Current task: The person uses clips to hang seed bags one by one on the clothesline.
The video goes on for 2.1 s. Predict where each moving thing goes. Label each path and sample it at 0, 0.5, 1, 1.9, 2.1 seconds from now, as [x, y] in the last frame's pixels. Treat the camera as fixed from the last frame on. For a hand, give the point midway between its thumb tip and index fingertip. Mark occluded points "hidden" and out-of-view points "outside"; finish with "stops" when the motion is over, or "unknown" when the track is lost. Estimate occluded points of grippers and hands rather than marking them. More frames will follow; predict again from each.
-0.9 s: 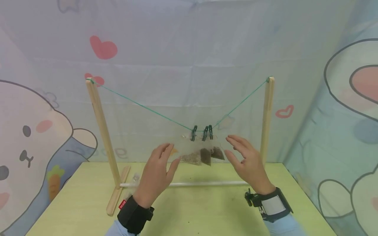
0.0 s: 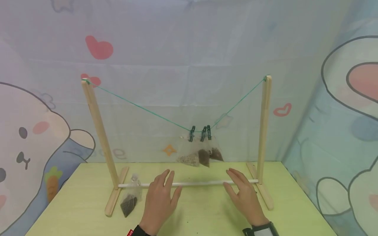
dark green clip: hidden hidden [249, 194] [245, 194] [238, 187]
left hand: [183, 174] [189, 180] [199, 187] stops
right hand: [228, 171] [244, 176] [252, 189] [253, 193] [247, 189]

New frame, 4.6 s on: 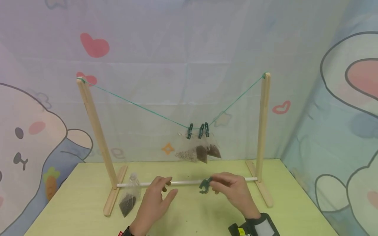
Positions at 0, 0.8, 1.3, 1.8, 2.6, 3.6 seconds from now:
dark green clip: [205, 186] [209, 186] [209, 187] [208, 187] [201, 164] [184, 121]
small clear bag of dark seeds: [129, 199] [129, 199] [136, 184] [140, 185] [160, 194] [169, 159]
left hand: [182, 178] [144, 174] [143, 178] [145, 182] [164, 167] [175, 134]
right hand: [214, 176] [218, 176] [217, 177] [216, 177] [211, 160] [193, 119]

